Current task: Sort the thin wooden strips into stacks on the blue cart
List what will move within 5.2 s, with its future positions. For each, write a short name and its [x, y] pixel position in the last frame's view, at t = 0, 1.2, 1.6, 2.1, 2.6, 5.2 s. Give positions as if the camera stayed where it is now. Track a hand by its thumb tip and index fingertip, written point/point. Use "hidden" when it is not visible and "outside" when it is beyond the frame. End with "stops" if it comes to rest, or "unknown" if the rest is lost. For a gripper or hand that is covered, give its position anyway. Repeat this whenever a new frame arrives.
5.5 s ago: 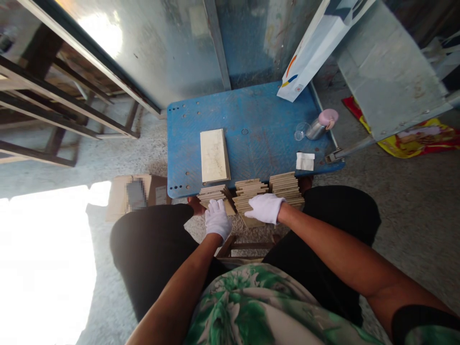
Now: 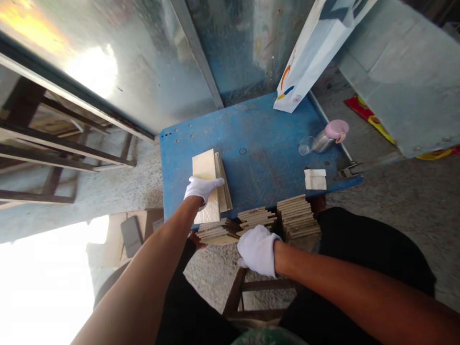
thin pale wooden strip: hidden hidden hidden hidden [218, 243] [221, 222]
left hand: [224, 181]/[196, 181] [225, 176]/[197, 174] [217, 235]/[195, 232] [230, 251]/[210, 238] [228, 255]/[211, 239] [219, 228]/[203, 217]
right hand: [242, 261]/[249, 251] [247, 256]/[248, 253] [246, 264]/[251, 253] [247, 263]/[251, 253] [248, 262]/[252, 253] [223, 213]/[224, 217]

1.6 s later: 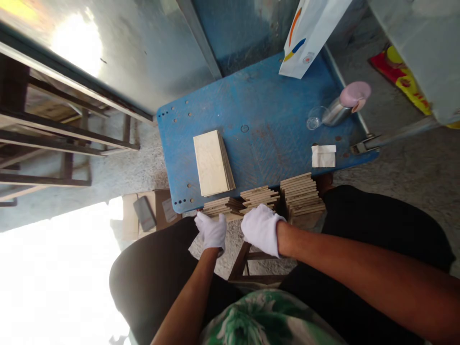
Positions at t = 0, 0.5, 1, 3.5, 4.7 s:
thin pale wooden strip: hidden hidden [221, 221] [217, 204] [229, 202]
left hand: [220, 212]/[199, 210] [233, 226]/[214, 215] [231, 229]/[214, 216] [218, 206]/[202, 195] [244, 205]/[220, 190]
right hand: [247, 238]/[251, 228] [248, 238]/[252, 229] [248, 236]/[252, 228] [221, 192]/[223, 196] [220, 192]/[235, 204]

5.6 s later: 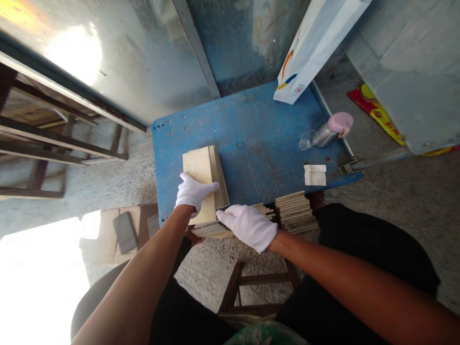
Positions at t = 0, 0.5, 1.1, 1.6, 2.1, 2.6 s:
thin pale wooden strip: [201, 185] [204, 176] [204, 175] [204, 180] stops
left hand: [218, 186]/[185, 175] [223, 178]/[188, 169] [222, 179]/[187, 167] [201, 202]/[177, 198] [224, 244]/[214, 230] [225, 251]/[214, 232]

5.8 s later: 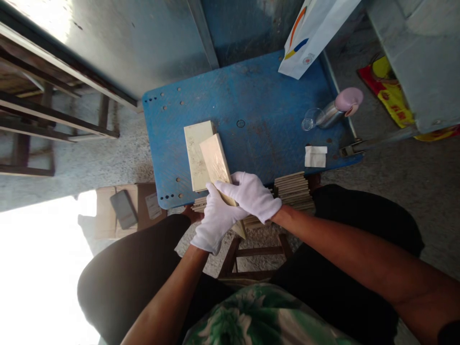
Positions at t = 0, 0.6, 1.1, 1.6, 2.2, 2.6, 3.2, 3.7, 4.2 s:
thin pale wooden strip: [223, 182] [219, 191] [208, 197] [203, 172] [199, 153] [201, 152] stops
left hand: [247, 208]/[221, 181] [237, 204]/[223, 186] [225, 201]/[218, 191] unknown
right hand: [215, 184]/[224, 189] [210, 185]/[219, 196] [215, 179]/[222, 191] [217, 184]/[220, 194] [215, 188]/[218, 195] [216, 189]/[219, 197] [219, 180]/[222, 188] [223, 175]/[226, 183] [222, 177]/[227, 186]

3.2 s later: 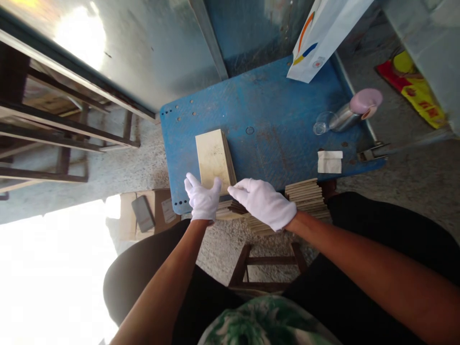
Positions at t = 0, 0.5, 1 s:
left hand: [219, 181]/[189, 175] [235, 228]/[218, 214] [234, 231]/[219, 213]

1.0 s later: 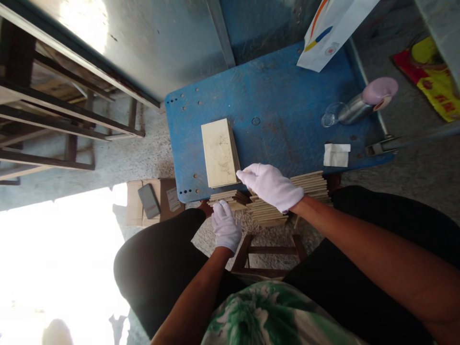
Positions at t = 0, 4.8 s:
left hand: [237, 220]/[223, 202] [226, 233]/[228, 228]

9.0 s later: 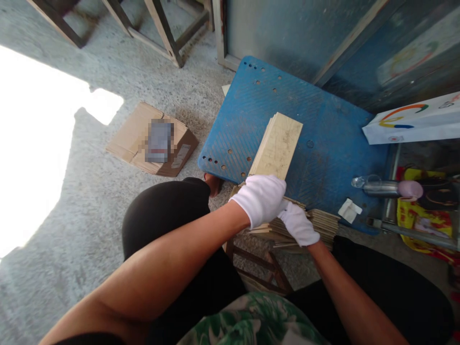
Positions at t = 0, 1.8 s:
left hand: [287, 202]/[277, 191] [299, 172]/[294, 168]
right hand: [271, 201]/[271, 203] [317, 180]/[301, 189]

